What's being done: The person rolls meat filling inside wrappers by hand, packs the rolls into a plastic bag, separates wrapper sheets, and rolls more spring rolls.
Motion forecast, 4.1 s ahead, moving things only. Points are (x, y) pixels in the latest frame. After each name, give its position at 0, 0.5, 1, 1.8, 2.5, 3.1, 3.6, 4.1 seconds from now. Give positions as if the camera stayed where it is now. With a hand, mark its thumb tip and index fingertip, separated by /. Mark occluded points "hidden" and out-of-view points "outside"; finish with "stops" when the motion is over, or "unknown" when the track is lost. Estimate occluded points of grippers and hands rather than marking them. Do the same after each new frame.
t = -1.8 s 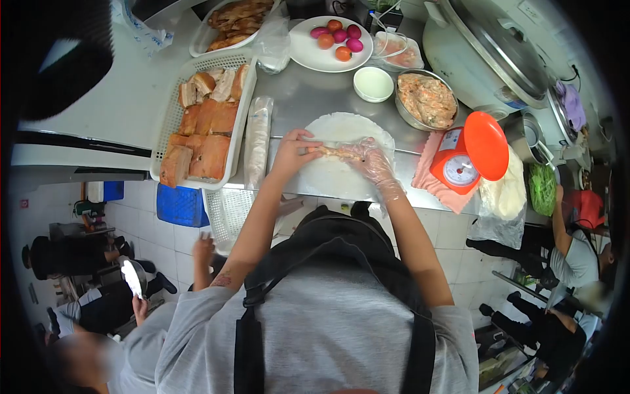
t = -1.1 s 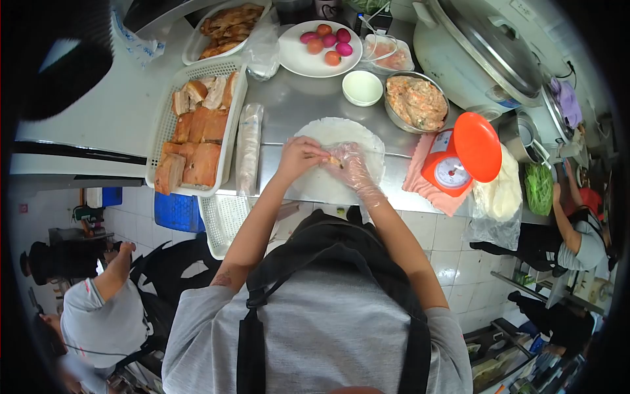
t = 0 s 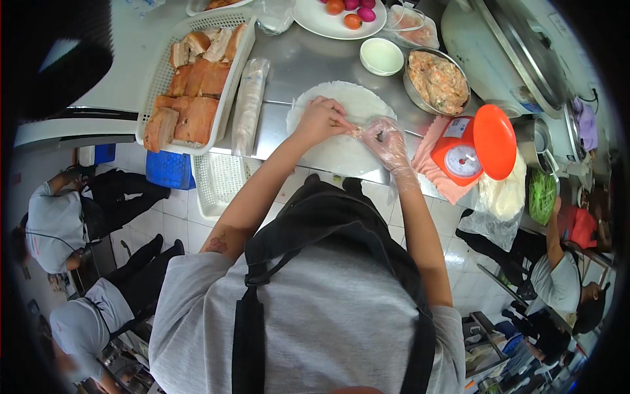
strip of meat filling: (350, 129) (347, 128) (350, 126) (357, 127) (353, 128) (351, 125) (343, 126) (333, 124)
left hand: (345, 133)/(349, 128) (343, 134)/(348, 121) (361, 136)/(366, 122) (370, 124)/(374, 111) (364, 136)/(367, 127) (361, 137)/(368, 127) (341, 133)/(347, 122) (312, 126)/(318, 115)
right hand: (359, 138)/(367, 124) (356, 135)/(358, 122) (371, 139)/(373, 125) (377, 145)/(380, 128) (379, 143)/(385, 131) (371, 139)/(375, 125) (355, 134)/(355, 121) (333, 131)/(334, 119)

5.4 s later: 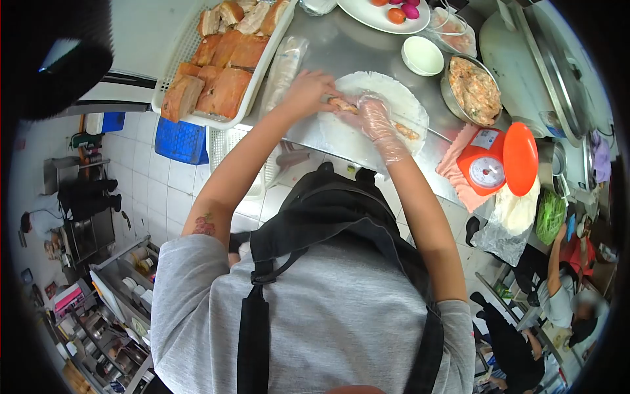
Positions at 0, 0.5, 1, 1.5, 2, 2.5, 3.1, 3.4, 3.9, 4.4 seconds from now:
strip of meat filling: (370, 115) (368, 114) (376, 116) (381, 119) (385, 122) (388, 122) (375, 118) (373, 117) (375, 117) (387, 121)
left hand: (336, 109)/(339, 99) (336, 109)/(340, 99) (361, 120)/(365, 108) (383, 124)/(388, 114) (400, 135)/(404, 126) (372, 125)/(377, 113) (343, 112)/(347, 100) (334, 111)/(339, 97) (331, 108)/(334, 96) (382, 123)/(389, 112)
right hand: (338, 110)/(344, 101) (361, 119)/(368, 113) (383, 127)/(389, 119) (396, 136)/(400, 121) (412, 142)/(416, 130) (415, 143)/(424, 119) (356, 116)/(358, 106) (345, 113)/(348, 103) (374, 124)/(377, 113) (400, 133)/(405, 119)

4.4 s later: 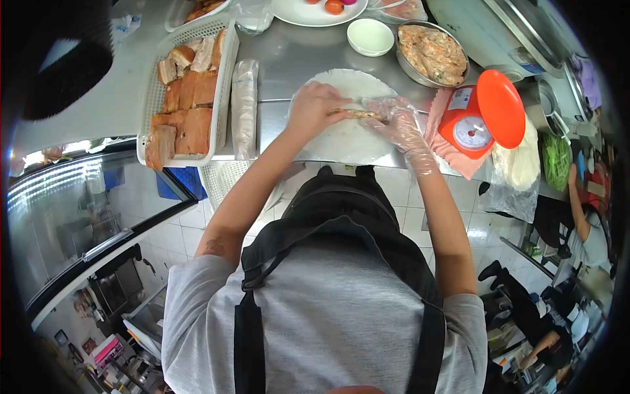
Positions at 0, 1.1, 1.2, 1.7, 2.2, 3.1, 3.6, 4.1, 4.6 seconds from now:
round white spring roll wrapper: (346, 116) (346, 116) (346, 116) (346, 116) (346, 116) (346, 116) (344, 115) (345, 93) (347, 95)
glass refrigerator door: (89, 212) (89, 212) (89, 212) (89, 208) (78, 175) (81, 160) stops
left hand: (345, 117)/(349, 104) (262, 114)/(241, 84) (105, 181)/(89, 187) (74, 302)/(76, 288) (45, 209)/(55, 199) (66, 158)/(54, 172) (324, 161)/(326, 155) (327, 97)/(339, 60) (309, 97)/(330, 54)
right hand: (368, 121)/(369, 105) (378, 125)/(380, 109) (377, 126)/(380, 106) (301, 122)/(303, 104) (304, 118)/(305, 106) (380, 126)/(382, 110) (367, 165)/(372, 126) (386, 88)/(390, 80) (326, 104)/(322, 98)

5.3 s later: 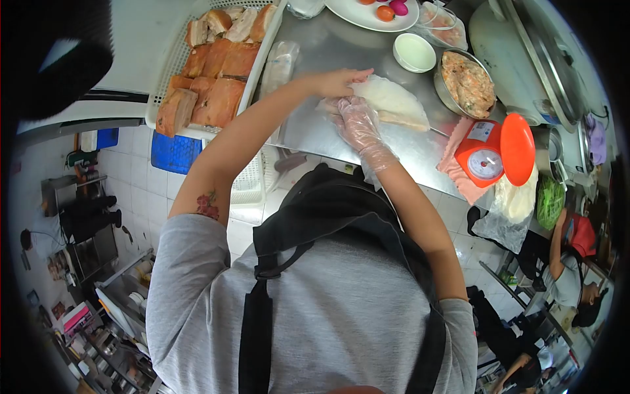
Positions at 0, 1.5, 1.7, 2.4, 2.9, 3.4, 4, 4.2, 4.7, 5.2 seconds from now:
round white spring roll wrapper: (380, 102) (381, 116) (382, 120) (380, 117) (380, 117) (379, 120) (371, 109) (378, 112) (369, 112) (373, 108)
left hand: (353, 96)/(374, 69) (372, 121)/(398, 90) (371, 122)/(397, 92) (354, 100)/(376, 81) (363, 111)/(375, 86) (363, 112)/(376, 87) (352, 94)/(356, 84) (351, 125)/(351, 113) (330, 117)/(331, 104) (357, 122)/(371, 115)
right hand: (335, 118)/(336, 105) (382, 140)/(382, 127) (403, 153)/(404, 140) (334, 123)/(335, 111) (361, 132)/(360, 121) (415, 157)/(417, 145) (410, 121)/(417, 107) (366, 129)/(366, 116) (404, 147)/(406, 135) (373, 124)/(374, 117)

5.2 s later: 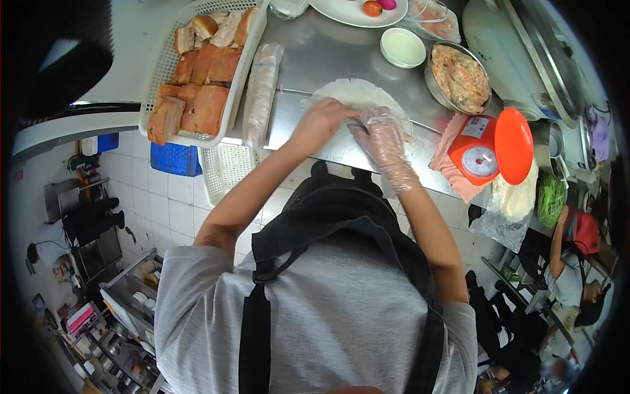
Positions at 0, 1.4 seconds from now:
left hand: (342, 123)/(356, 115) (352, 110)/(360, 82)
right hand: (359, 124)/(360, 116) (373, 107)/(372, 102)

